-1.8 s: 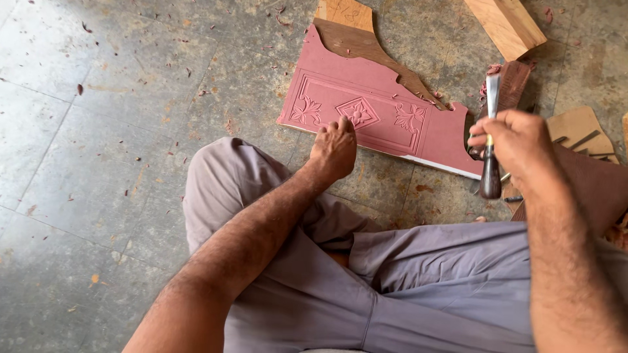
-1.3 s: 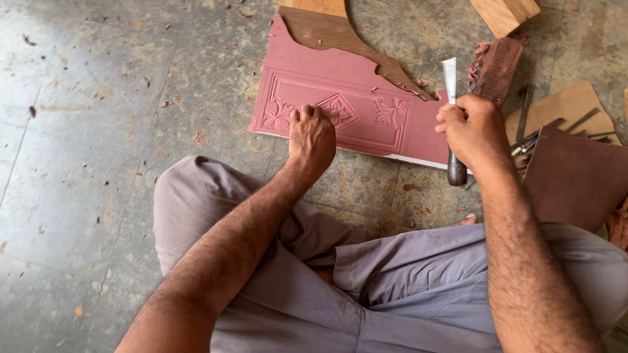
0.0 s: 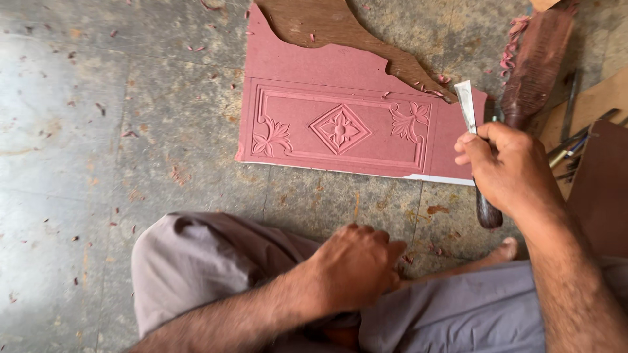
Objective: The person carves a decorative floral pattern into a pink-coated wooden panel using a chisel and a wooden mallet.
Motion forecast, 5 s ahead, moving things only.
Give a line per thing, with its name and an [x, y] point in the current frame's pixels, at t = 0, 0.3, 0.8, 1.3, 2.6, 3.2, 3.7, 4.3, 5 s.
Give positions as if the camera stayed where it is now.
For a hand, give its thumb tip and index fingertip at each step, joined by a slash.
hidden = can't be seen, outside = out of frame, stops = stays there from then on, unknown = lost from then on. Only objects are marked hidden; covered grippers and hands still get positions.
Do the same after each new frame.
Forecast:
wide flat chisel with dark handle: [477, 155] [472, 168] [482, 184] outside outside outside outside outside hidden
brown leather tool-wrap flap: [603, 186] [603, 186] [603, 186] [603, 186] [603, 186] [603, 186] outside outside hidden
left hand: [398, 282]/[391, 258] [383, 273]/[385, 246] [381, 264]/[381, 253] [381, 201]/[381, 173] [359, 164]/[359, 157] [384, 225]/[380, 210] [377, 227]/[374, 212] [379, 229]/[376, 213] [426, 266]/[423, 244]
right hand: [468, 138]/[463, 144] [456, 146]/[452, 154] [458, 151]/[452, 158] outside [584, 220]/[587, 215] [578, 161]/[577, 158] [604, 173]/[612, 170] outside outside

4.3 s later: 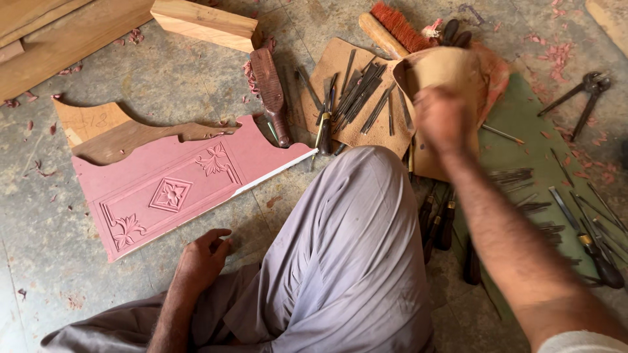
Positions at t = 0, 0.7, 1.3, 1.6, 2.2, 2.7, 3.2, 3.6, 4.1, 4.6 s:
flat wooden mallet: [268, 92] [268, 92] [268, 92] [271, 88] [289, 84] [213, 108] [192, 136] [185, 140] [184, 139] [189, 141]
thin steel carving chisel: hidden [346, 89] [166, 207] [124, 160] [161, 153] [162, 156] [165, 156] [168, 157] [170, 159] [173, 158]
left hand: [229, 242]/[228, 232] [252, 248]/[251, 233] [165, 209]/[178, 211] [129, 167]/[127, 159] [163, 166]/[164, 159] [162, 166]/[164, 161] [164, 167]/[167, 165] [166, 170]/[168, 167] [170, 172]/[172, 168] [172, 171]/[174, 168]
right hand: [425, 103]/[431, 96] [344, 105]/[350, 94] [215, 197]/[220, 192] [276, 106]/[292, 98] [286, 104]/[290, 100] [208, 126]/[214, 103] [204, 154]/[186, 123] [197, 160]/[175, 124] [194, 159]/[171, 122] [199, 156]/[176, 122]

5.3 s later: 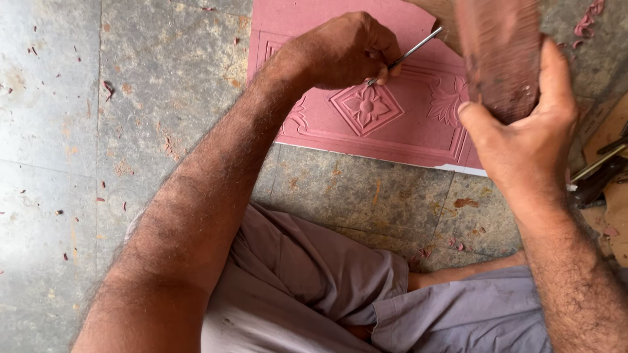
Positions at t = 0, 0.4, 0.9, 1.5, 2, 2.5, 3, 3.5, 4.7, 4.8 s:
flat wooden mallet: [502, 74] [487, 72] [485, 77] [538, 60] [481, 71] [479, 78] [495, 74] [481, 81] [466, 83] [474, 85]
thin steel carving chisel: [404, 57] [404, 61] [405, 67] [398, 47] [401, 70] [400, 72] [398, 73] [393, 73] [384, 76] [385, 74]
left hand: [389, 69]/[392, 72] [385, 70]/[387, 77] [381, 75]/[386, 84] [373, 59]/[389, 56] [376, 81]/[386, 76] [372, 81]/[381, 84] [374, 82]/[384, 84] [374, 83]/[379, 85] [367, 85]/[373, 89] [366, 81]/[371, 89]
right hand: [472, 106]/[520, 40] [471, 108]/[523, 41] [469, 113]/[502, 55] [500, 85]/[537, 59] [447, 102]/[495, 46] [449, 109]/[488, 62] [458, 106]/[511, 54] [444, 105]/[484, 63] [441, 118]/[480, 65] [442, 112]/[477, 70]

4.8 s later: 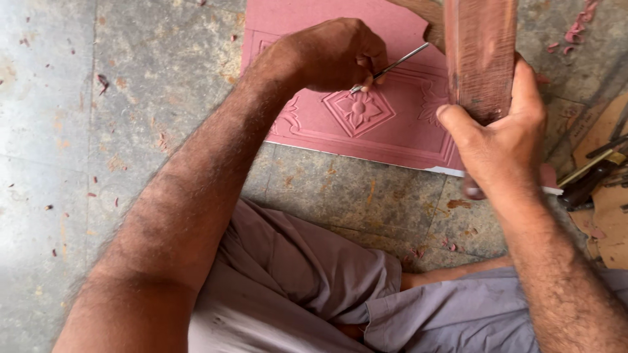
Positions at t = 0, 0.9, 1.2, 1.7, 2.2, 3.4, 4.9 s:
flat wooden mallet: [481, 78] [470, 77] [482, 78] [480, 81] [482, 83] [452, 83] [454, 83]
right hand: [447, 107]/[484, 63] [448, 116]/[481, 65] [450, 109]/[488, 61] [442, 107]/[494, 50] [448, 111]/[496, 54] [434, 121]/[470, 65] [433, 117]/[479, 62]

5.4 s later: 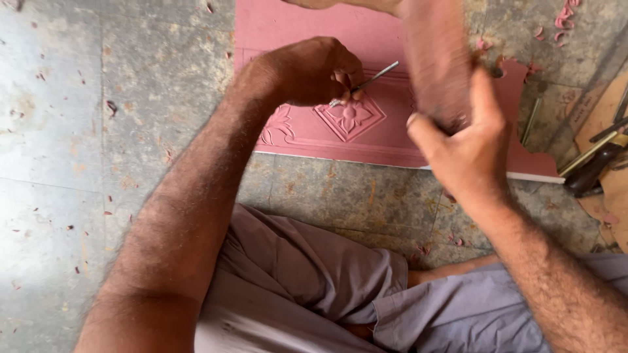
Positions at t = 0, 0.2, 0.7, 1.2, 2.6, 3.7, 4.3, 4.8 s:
pink carved wooden panel: [359, 105] [359, 105] [359, 105] [359, 105] [359, 105] [340, 126] [347, 111] [360, 109]
flat wooden mallet: [440, 83] [441, 81] [418, 86] [425, 85] [437, 69] [443, 122] [444, 131] [458, 123]
thin steel carving chisel: [365, 83] [362, 84] [354, 88] [355, 89] [317, 187] hidden [272, 136] [263, 129]
curved brown wooden template: [353, 3] [353, 3] [353, 3] [353, 3] [353, 3] [300, 52] [314, 31] [350, 8]
left hand: [345, 92]/[354, 98] [348, 94]/[355, 99] [343, 98]/[350, 103] [337, 101]/[347, 104] [306, 198]/[305, 205] [314, 186]/[304, 178] [279, 155]/[275, 162] [262, 144]/[262, 156]
right hand: [420, 114]/[450, 61] [419, 116]/[448, 63] [407, 126]/[435, 70] [411, 124]/[442, 70] [426, 109]/[470, 49] [427, 161]/[472, 113] [429, 167]/[471, 127] [442, 155]/[486, 126]

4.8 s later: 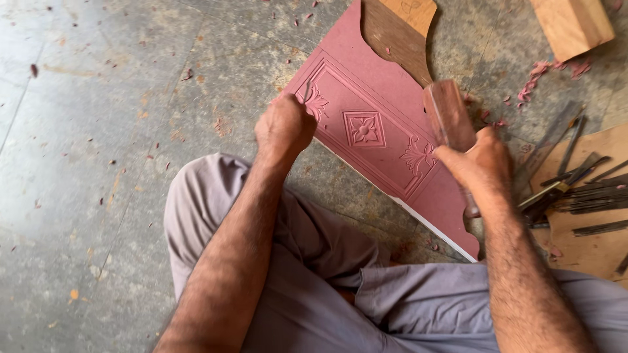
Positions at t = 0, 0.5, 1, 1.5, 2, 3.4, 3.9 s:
flat wooden mallet: [454, 132] [458, 85] [460, 79] [459, 81] [450, 89] [455, 86] [444, 92]
thin steel carving chisel: [305, 98] [364, 75] [402, 83] [402, 90] stops
left hand: [300, 109]/[294, 121] [357, 93]/[361, 87] [391, 86]/[397, 87] [387, 93]/[396, 95] stops
right hand: [438, 153]/[472, 141] [441, 102]/[478, 80] [435, 94]/[465, 77] [428, 105]/[467, 68] [423, 109]/[465, 69] [429, 100]/[468, 69] [425, 110]/[461, 71]

